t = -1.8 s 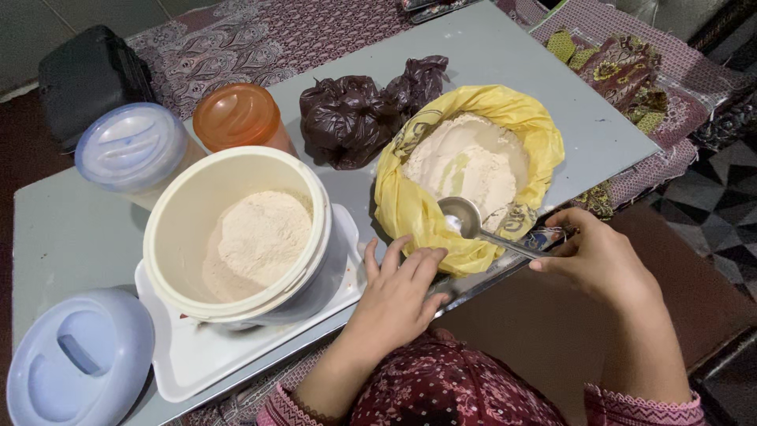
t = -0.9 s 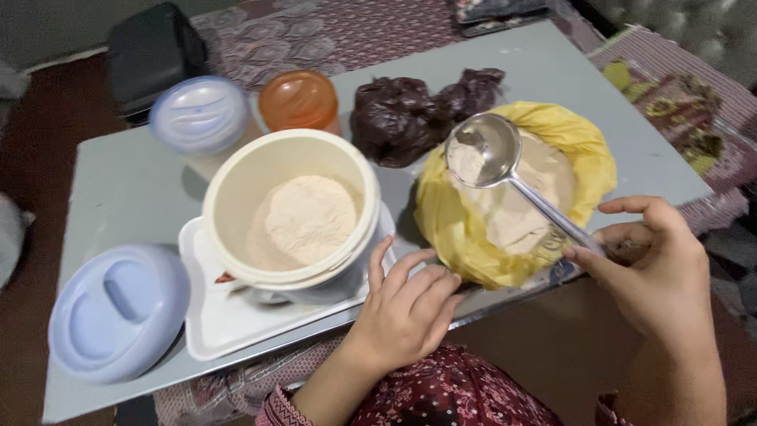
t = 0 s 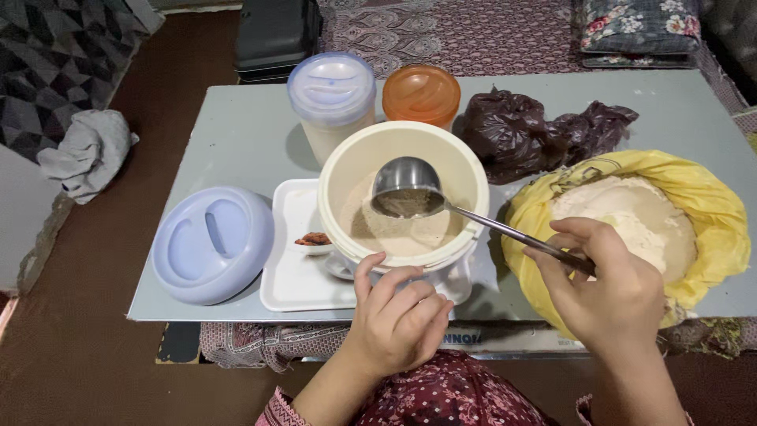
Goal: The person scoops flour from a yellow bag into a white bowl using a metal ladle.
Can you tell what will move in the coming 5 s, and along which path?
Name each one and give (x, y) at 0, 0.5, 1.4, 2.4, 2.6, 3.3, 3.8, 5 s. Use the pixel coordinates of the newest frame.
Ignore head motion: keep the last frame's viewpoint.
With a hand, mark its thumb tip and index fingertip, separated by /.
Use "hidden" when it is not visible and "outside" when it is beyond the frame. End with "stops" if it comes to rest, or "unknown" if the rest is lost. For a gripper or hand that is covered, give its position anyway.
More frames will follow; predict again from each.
metal ladle: (447, 206) (450, 198) (676, 207) (731, 241) (730, 235) (745, 237) (750, 257) outside
yellow plastic bag of flour: (625, 234) (625, 234) (625, 234) (673, 219) (684, 218) (686, 226) (688, 237) (644, 221)
left hand: (447, 306)/(439, 298) (447, 311)/(440, 304) (543, 325)/(556, 298) (604, 208)/(639, 182) (604, 184)/(638, 155) (605, 224)/(667, 174) (689, 319)/(736, 290) (673, 223)/(719, 188)
right hand: (535, 248)/(562, 226) (552, 237)/(578, 233) (728, 292)/outside outside outside outside outside outside

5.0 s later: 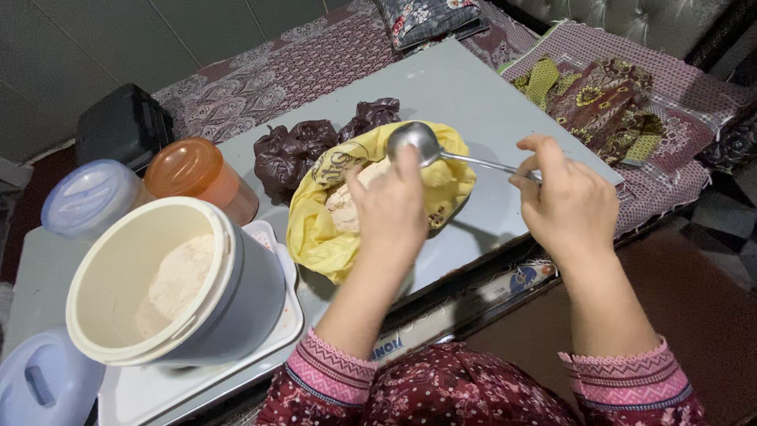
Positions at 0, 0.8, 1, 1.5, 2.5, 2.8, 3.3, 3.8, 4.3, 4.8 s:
metal ladle: (442, 154) (459, 182) (452, 187) (465, 191) (450, 186) (445, 190) (455, 186) (447, 190) (433, 200) (419, 225)
yellow plastic bag of flour: (376, 199) (385, 210) (405, 216) (400, 214) (419, 225) (418, 218) (403, 213) (402, 216) (403, 220) (395, 222)
left hand: (399, 190)/(404, 150) (419, 234)/(423, 218) (358, 174)/(340, 144) (356, 144)/(353, 123) (374, 124)/(369, 107) (356, 139)/(337, 104) (430, 302)/(442, 250) (437, 315)/(460, 274) (436, 313)/(397, 252) (410, 326)/(385, 261)
right hand: (520, 177)/(525, 148) (522, 222)/(538, 197) (515, 231)/(535, 207) (531, 235)/(553, 207) (518, 223)/(532, 200) (513, 224)/(525, 202) (521, 221)/(536, 196) (515, 224)/(529, 199) (493, 237)/(500, 217) (482, 258)/(476, 227)

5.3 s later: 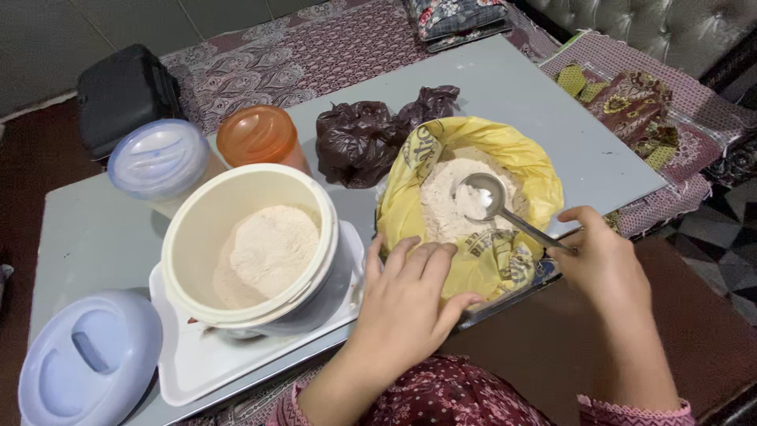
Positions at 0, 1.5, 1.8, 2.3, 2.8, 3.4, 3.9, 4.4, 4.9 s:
metal ladle: (502, 211) (281, 205) (278, 198) (281, 191) (282, 192) (278, 192) (381, 161) (495, 173) (494, 205)
left hand: (474, 297)/(447, 248) (227, 285)/(188, 268) (217, 274)/(193, 261) (221, 280)/(196, 281) (222, 278)/(197, 278) (217, 280)/(194, 278) (307, 286)/(276, 269) (451, 268)/(443, 242) (485, 259)/(476, 234)
right hand: (551, 255)/(563, 220) (353, 242)/(361, 200) (347, 241)/(350, 197) (350, 243)/(347, 213) (356, 246)/(343, 226) (356, 241)/(354, 216) (439, 213)/(459, 192) (567, 215)/(565, 190) (577, 241)/(554, 193)

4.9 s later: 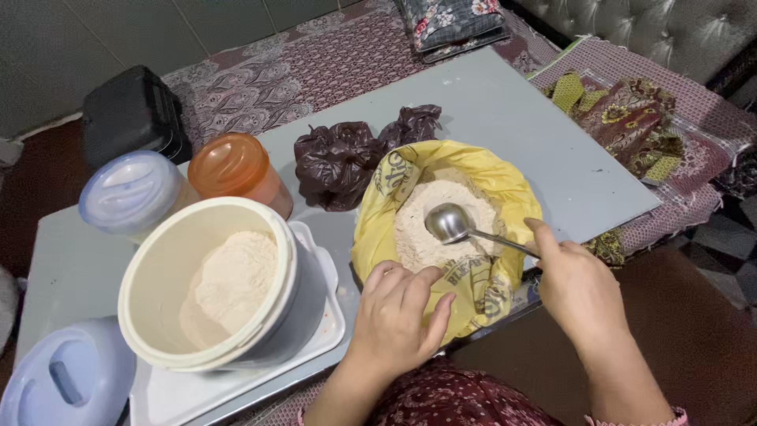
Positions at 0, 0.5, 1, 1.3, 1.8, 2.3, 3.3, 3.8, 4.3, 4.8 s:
metal ladle: (472, 232) (479, 232) (484, 227) (480, 211) (378, 190) (231, 248) (192, 259) (213, 266) (361, 209) (457, 216)
left hand: (449, 298)/(437, 272) (447, 311)/(434, 289) (428, 316)/(415, 295) (394, 316)/(377, 307) (270, 343)/(218, 362) (199, 372)/(123, 397) (195, 384)/(126, 415) (209, 388)/(153, 421) (309, 375)/(276, 401) (393, 355)/(371, 369)
right hand: (558, 272)/(534, 220) (542, 268)/(537, 229) (538, 276)/(557, 233) (538, 269)/(563, 226) (446, 247)/(471, 202) (309, 267)/(312, 237) (284, 265)/(283, 253) (307, 270)/(302, 260) (441, 246)/(459, 241) (530, 248)/(530, 232)

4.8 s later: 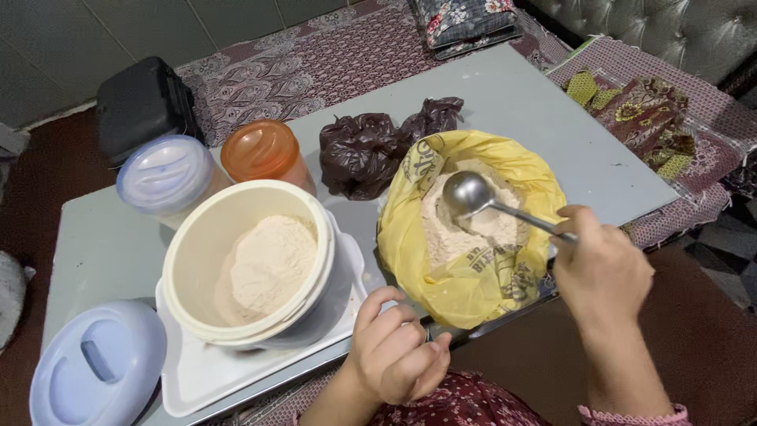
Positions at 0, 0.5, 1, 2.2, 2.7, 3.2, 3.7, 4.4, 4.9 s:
metal ladle: (492, 204) (491, 220) (497, 218) (514, 206) (411, 186) (282, 214) (227, 224) (224, 200) (275, 188)
left hand: (446, 332)/(432, 343) (471, 327)/(462, 337) (496, 337)/(490, 350) (443, 347)/(431, 362) (327, 349)/(299, 370) (236, 372)/(194, 398) (223, 358)/(161, 372) (225, 347)/(152, 351) (269, 348)/(211, 351)
right hand: (566, 235)/(567, 219) (557, 245)/(555, 216) (563, 246)/(557, 212) (566, 264)/(586, 231) (478, 257)/(496, 222) (354, 264)/(367, 231) (306, 256)/(301, 223) (312, 229)/(303, 213) (357, 225)/(366, 206)

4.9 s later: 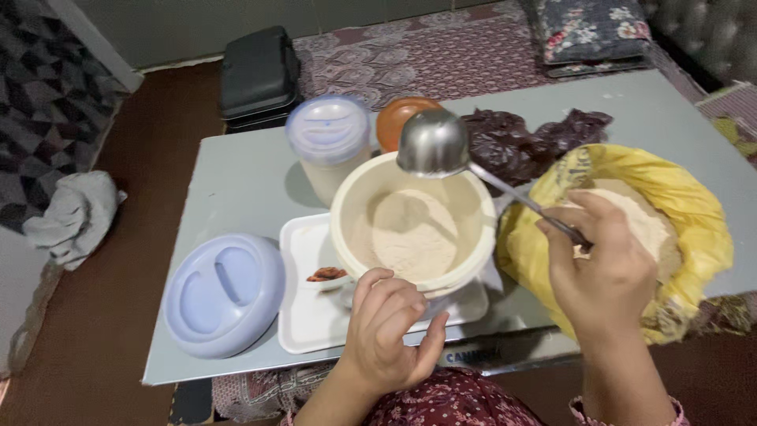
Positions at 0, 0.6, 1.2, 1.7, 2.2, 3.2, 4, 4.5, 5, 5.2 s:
metal ladle: (470, 164) (659, 197) (628, 243) (638, 251) (634, 260) (631, 220) (451, 185) (400, 191) (394, 185) (401, 190)
left hand: (442, 316)/(420, 304) (586, 324)/(585, 300) (629, 320)/(634, 292) (622, 318)/(628, 290) (606, 326)/(608, 298) (547, 335)/(541, 319) (432, 319)/(408, 312) (397, 317)/(367, 311) (392, 320)/(361, 318) (398, 322)/(370, 320)
right hand: (549, 218)/(579, 201) (723, 265)/outside (700, 292)/(713, 251) (705, 302)/(720, 259) (688, 316)/(705, 268) (690, 304)/(722, 268) (535, 250)/(550, 213) (484, 231)/(492, 212) (490, 226)/(491, 217) (503, 222)/(503, 217)

